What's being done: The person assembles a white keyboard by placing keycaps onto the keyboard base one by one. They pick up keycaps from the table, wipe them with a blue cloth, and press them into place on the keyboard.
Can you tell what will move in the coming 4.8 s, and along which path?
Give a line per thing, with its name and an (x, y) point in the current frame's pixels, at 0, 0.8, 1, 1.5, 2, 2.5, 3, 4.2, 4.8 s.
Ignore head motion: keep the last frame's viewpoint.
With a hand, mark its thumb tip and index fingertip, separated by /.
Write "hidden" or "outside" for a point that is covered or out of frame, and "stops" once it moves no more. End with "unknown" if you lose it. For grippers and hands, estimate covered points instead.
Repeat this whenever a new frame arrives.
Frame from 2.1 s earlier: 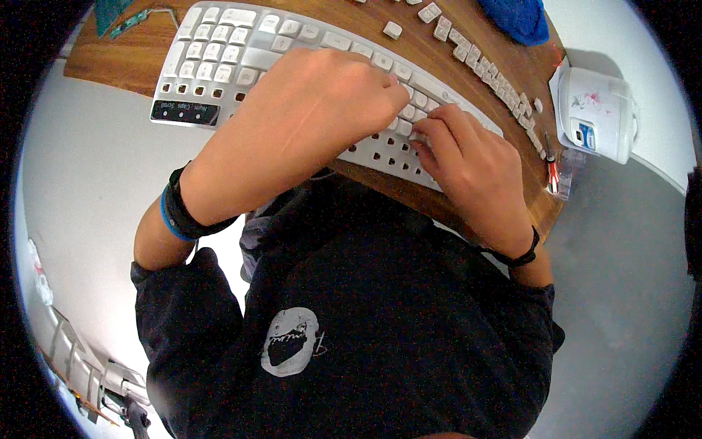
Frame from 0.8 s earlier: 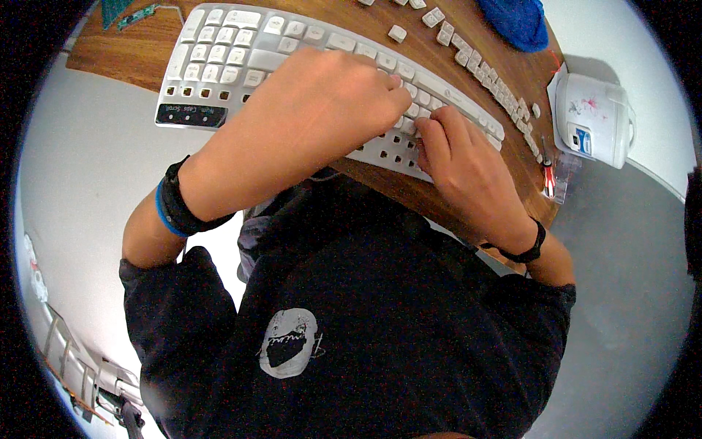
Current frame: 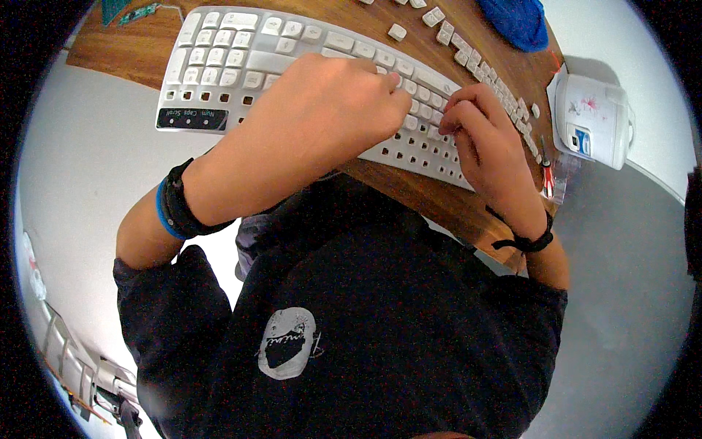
white square keycap: (435, 133) (426, 131) (425, 131) (423, 132) (423, 126) (424, 128) (424, 127) (421, 120) (466, 112)
left hand: (364, 110)/(382, 96) (364, 114)/(381, 98) (363, 113)/(379, 99) (362, 111)/(381, 99) (363, 108)/(376, 94) (361, 110)/(377, 98) (364, 111)/(378, 97) (415, 140)/(430, 111) (405, 144)/(420, 122)
right hand: (453, 132)/(444, 120) (433, 147)/(428, 127) (435, 148)/(432, 132) (435, 163)/(423, 145) (433, 149)/(431, 132) (440, 152)/(429, 130) (441, 161)/(428, 133) (425, 161)/(434, 120) (461, 120)/(468, 99)

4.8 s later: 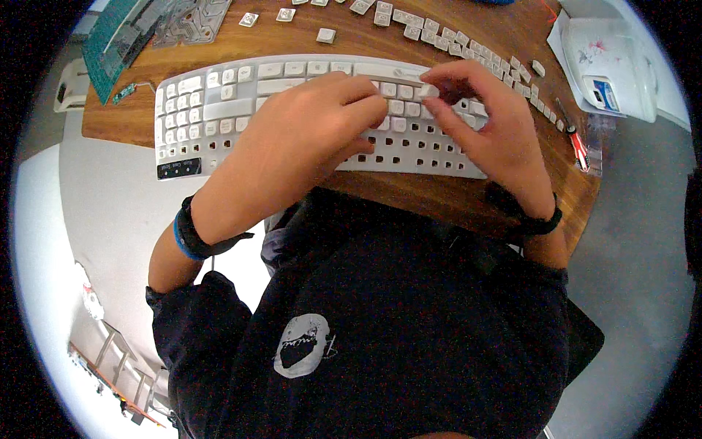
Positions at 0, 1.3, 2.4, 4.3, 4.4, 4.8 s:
white square keycap: (429, 91) (417, 130) stops
left hand: (366, 144)/(372, 119) (348, 154)/(394, 134) stops
right hand: (425, 102)/(427, 77) (423, 143)/(418, 119) (419, 143)/(422, 122) (425, 143)/(425, 123) (425, 143)/(424, 123) (426, 143)/(418, 119)

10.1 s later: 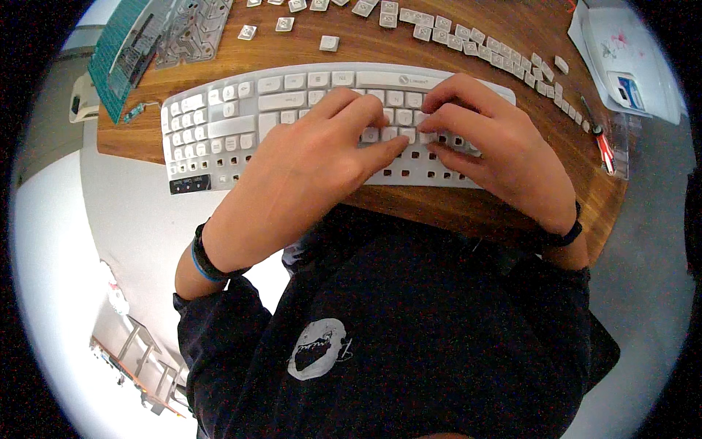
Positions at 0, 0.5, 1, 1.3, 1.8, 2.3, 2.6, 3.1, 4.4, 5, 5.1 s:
white square keycap: (536, 60) (536, 60) (536, 60) (536, 60) (536, 60) (536, 60) (534, 60) outside outside outside outside
wide white keycap: (547, 71) (547, 71) (547, 71) (547, 71) (543, 68) (539, 66) (537, 63) (545, 57) (544, 65) stops
left hand: (354, 163)/(403, 144) (352, 159)/(404, 143) (348, 161)/(403, 143) (342, 151)/(389, 136) (355, 148)/(397, 133) (514, 45)/(521, 43) (525, 52)/(530, 47) outside outside outside outside
right hand: (438, 150)/(436, 128) (439, 148)/(436, 137) (441, 154)/(437, 142) (428, 140)/(427, 135) (490, 63)/(489, 57) (533, 63)/(534, 51) (533, 60)/(533, 49) (537, 56)/(534, 45) outside outside outside

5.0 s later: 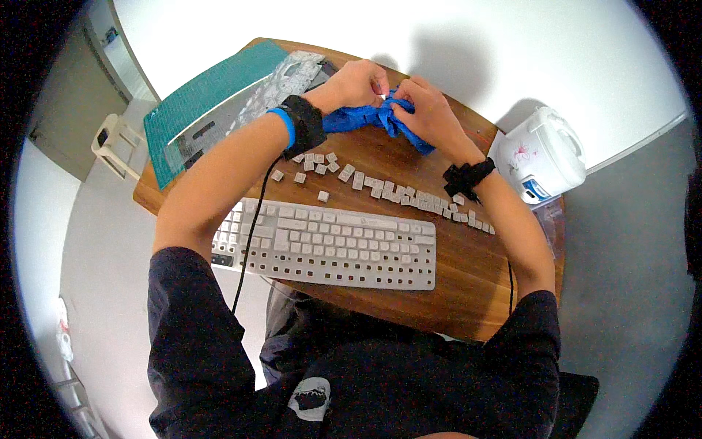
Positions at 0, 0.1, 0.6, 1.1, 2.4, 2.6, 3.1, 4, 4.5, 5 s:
white square keycap: (383, 97) (382, 100) (398, 103) hidden hidden hidden hidden hidden hidden hidden
wide white keycap: (458, 199) (458, 199) (458, 199) (458, 199) (412, 140) (412, 133) hidden hidden hidden hidden
blue cloth: (384, 116) (383, 119) (396, 123) (376, 111) (419, 146) (419, 146) (398, 139) (401, 136) (402, 136) (398, 142)
left hand: (380, 104)/(383, 93) (379, 104)/(384, 94) (391, 107)/(387, 102) (454, 183)/(451, 177) (409, 130)/(403, 128) (408, 126)/(401, 125) (409, 109)/(395, 110) (408, 98)/(399, 98) (407, 105)/(399, 106) (398, 112)/(390, 115)
right hand: (395, 107)/(402, 100) (393, 108)/(401, 100) (408, 106)/(410, 96) (425, 126)/(421, 117) (421, 130)/(420, 129) (422, 126)/(420, 125) (403, 119)/(408, 110) (403, 107)/(409, 102) (404, 113)/(414, 100) (401, 121)/(403, 99)

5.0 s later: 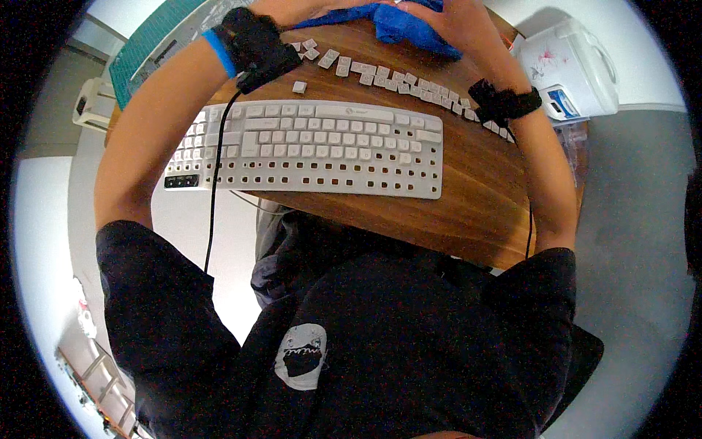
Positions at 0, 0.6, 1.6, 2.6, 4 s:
wide white keycap: hidden (413, 65) (417, 124) (415, 125) (415, 129)
left hand: outside (408, 76)/(413, 67) (367, 160)/(380, 148) (363, 150)/(384, 143) (358, 148)/(381, 143)
right hand: (405, 2)/outside (413, 74)/(418, 52) (419, 135)/(413, 116) stops

